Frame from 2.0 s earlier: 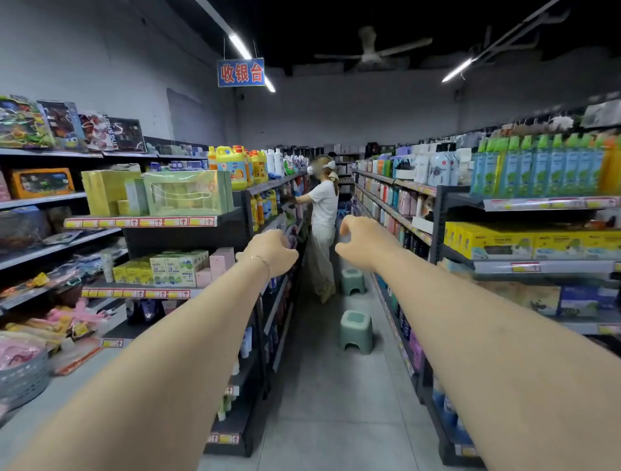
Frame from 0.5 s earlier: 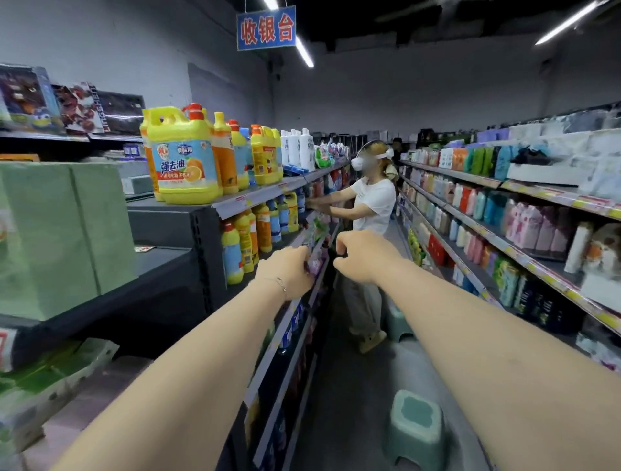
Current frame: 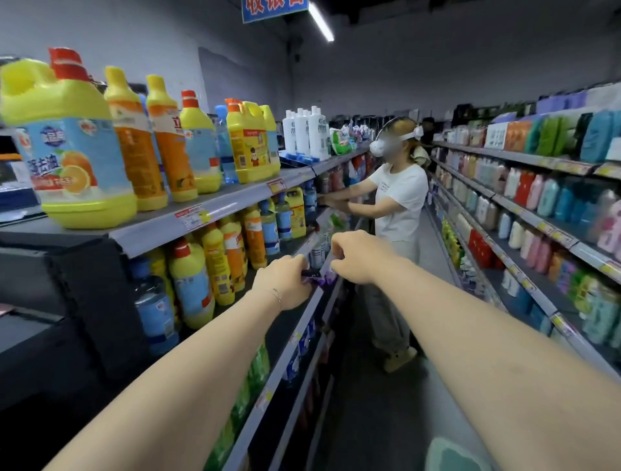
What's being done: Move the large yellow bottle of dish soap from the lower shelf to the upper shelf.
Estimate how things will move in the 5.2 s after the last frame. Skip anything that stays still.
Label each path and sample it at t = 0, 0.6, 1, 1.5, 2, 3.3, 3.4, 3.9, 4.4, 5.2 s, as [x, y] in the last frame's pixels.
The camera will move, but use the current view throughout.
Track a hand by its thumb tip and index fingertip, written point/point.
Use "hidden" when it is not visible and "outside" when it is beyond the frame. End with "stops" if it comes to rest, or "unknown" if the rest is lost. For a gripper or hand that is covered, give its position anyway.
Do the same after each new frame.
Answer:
large yellow jug with orange pump: [295, 212] [295, 212] [295, 212] [294, 208] [291, 209] [305, 207] [303, 206] [281, 226] [221, 279] [205, 296]
large yellow jug with blue label and red pump: [191, 284] [191, 284] [191, 284] [191, 284] [191, 284] [191, 284] [191, 284] [191, 284] [191, 260] [197, 279]
left hand: [309, 282]/[305, 265] [328, 228]/[320, 220] [304, 224]/[297, 216] [293, 220]/[278, 203] [286, 220]/[269, 208] [309, 228]/[294, 218] [307, 231]/[295, 219] [283, 252]/[262, 241] [241, 302]/[205, 300] [224, 315]/[178, 330]
right hand: [332, 259]/[336, 256] [338, 214]/[337, 212] [313, 214]/[310, 211] [294, 215]/[292, 207] [290, 212]/[293, 200] [321, 206]/[313, 193] [318, 208]/[309, 193] [296, 234]/[273, 214] [229, 245]/[214, 250] [197, 272]/[192, 246]

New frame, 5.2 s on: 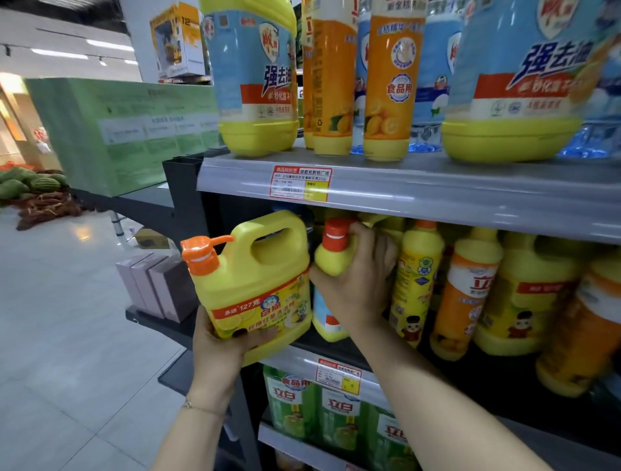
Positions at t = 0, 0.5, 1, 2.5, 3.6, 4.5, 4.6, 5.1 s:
large yellow jug with orange pump: [255, 288] [295, 278] [339, 268] [340, 283] stops
large yellow jug with blue label and red pump: [342, 277] [383, 296] [453, 329] outside outside stops
small clear blue dish soap bottle: outside outside outside outside outside outside outside [532, 26]

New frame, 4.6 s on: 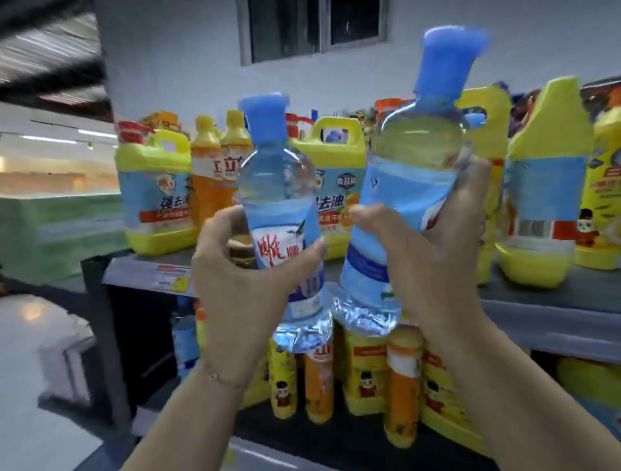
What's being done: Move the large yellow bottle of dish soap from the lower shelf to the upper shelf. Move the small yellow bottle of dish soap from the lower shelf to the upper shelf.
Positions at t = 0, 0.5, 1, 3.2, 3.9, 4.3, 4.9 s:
small clear blue dish soap bottle: [406, 189] [332, 186] [336, 190] [339, 216] stops
small clear blue dish soap bottle: [283, 225] [296, 190] [296, 188] [295, 215] stops
large yellow jug with orange pump: [480, 165] [480, 165] [480, 165] [437, 354] [377, 400] [304, 387] [273, 381]
left hand: [323, 237]/[276, 216] [311, 183]/[281, 162] [315, 189]/[278, 163] [384, 434]/[372, 347] [360, 446]/[344, 375] [298, 434]/[280, 366] [254, 417]/[248, 367]
right hand: [358, 204]/[414, 167] [307, 164]/[375, 119] [329, 178]/[358, 137] [418, 402]/[470, 341] [370, 430]/[405, 376] [298, 412]/[334, 359] [302, 324]/[319, 311]

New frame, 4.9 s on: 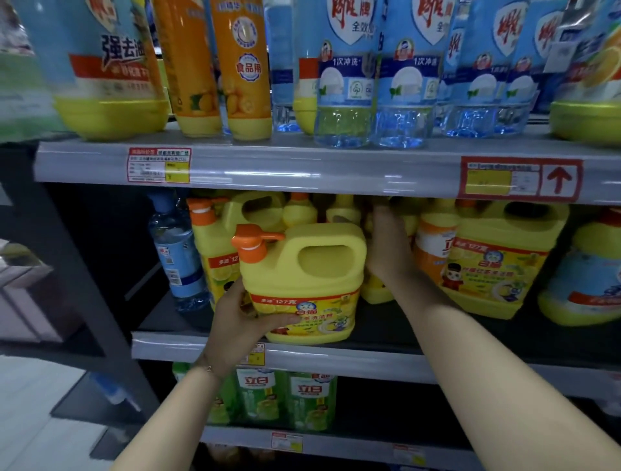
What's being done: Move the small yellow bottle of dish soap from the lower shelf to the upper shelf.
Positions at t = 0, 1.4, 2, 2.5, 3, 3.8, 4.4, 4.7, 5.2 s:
large yellow jug with orange pump: [304, 284] [295, 275] [295, 276] [293, 270] [299, 257] [298, 271] stops
slim orange-label dish soap bottle: [343, 210] [477, 255] [471, 257] [471, 257] [471, 257] [469, 266] [499, 255] outside outside
small yellow dish soap bottle with orange cap: [299, 211] [299, 211] [299, 211] [356, 252] [361, 261] [356, 252] [416, 263] [433, 210] [259, 149]
left hand: [294, 320]/[274, 273] [290, 307]/[271, 262] [290, 304]/[267, 264] [294, 289]/[259, 261] [351, 285]/[298, 253] [369, 294]/[336, 254] [416, 307]/[386, 252] [437, 285]/[389, 211] [321, 248]/[253, 167]
right hand: [334, 219]/[349, 204] [416, 239]/[420, 228] [317, 222]/[315, 231] [346, 217]/[349, 221] [348, 230]/[355, 227] [436, 280]/[483, 256] [441, 278]/[477, 250] [594, 91]/outside outside

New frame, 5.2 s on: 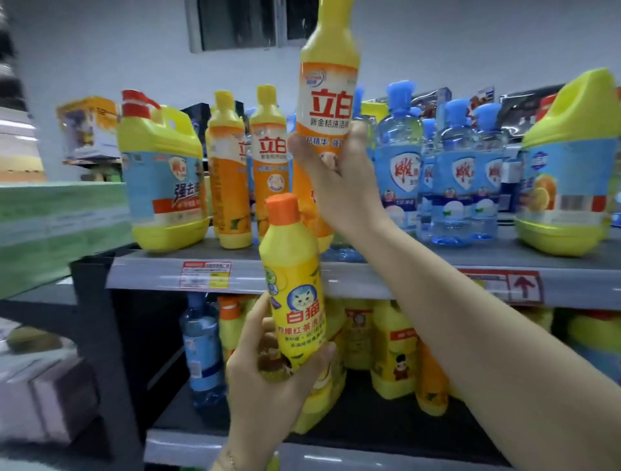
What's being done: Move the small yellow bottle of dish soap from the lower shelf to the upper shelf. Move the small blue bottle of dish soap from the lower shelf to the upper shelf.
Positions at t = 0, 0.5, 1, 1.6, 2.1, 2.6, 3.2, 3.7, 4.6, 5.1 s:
slim orange-label dish soap bottle: [325, 121] [231, 146] [230, 149] [229, 188] stops
small yellow dish soap bottle with orange cap: [294, 286] [218, 282] [231, 264] [456, 143] [513, 147] [549, 167] [549, 186] stops
large yellow jug with blue label and red pump: [571, 165] [571, 165] [571, 165] [571, 165] [574, 161] outside outside outside [605, 384] [590, 379]
left hand: [335, 350]/[282, 285] [260, 331]/[209, 277] [273, 304]/[215, 248] [503, 183]/[452, 136] [556, 170]/[505, 146] [584, 186]/[533, 161] [577, 170]/[569, 146] outside outside/[591, 359] outside/[603, 356]
right hand: [293, 135]/[320, 131] [221, 178]/[238, 158] [242, 178]/[250, 162] [507, 126]/[508, 130] [533, 184]/[587, 163] outside outside outside outside outside

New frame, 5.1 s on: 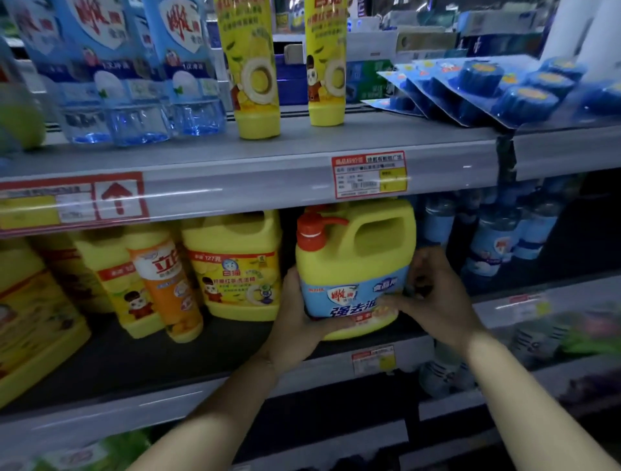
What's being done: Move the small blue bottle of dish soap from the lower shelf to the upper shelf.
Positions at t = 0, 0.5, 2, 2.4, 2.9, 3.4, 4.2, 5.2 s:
large yellow jug with blue label and red pump: [355, 270] [363, 264] [375, 270] [375, 270] [375, 270] [375, 270] hidden hidden
large yellow jug with orange pump: [236, 267] [236, 267] [205, 311] [163, 319] [140, 327] outside outside outside
slim orange-label dish soap bottle: [165, 284] [165, 284] [75, 291] [11, 394] [80, 360] [12, 380] outside outside
left hand: [352, 315]/[321, 255] [340, 322]/[319, 270] [206, 362]/[197, 300] [135, 384]/[104, 330] [135, 366]/[139, 360] [2, 426]/outside outside outside
right hand: [379, 298]/[408, 273] [327, 310]/[328, 304] [208, 368]/[223, 292] [166, 368]/[187, 296] [158, 378]/[173, 301] outside outside outside

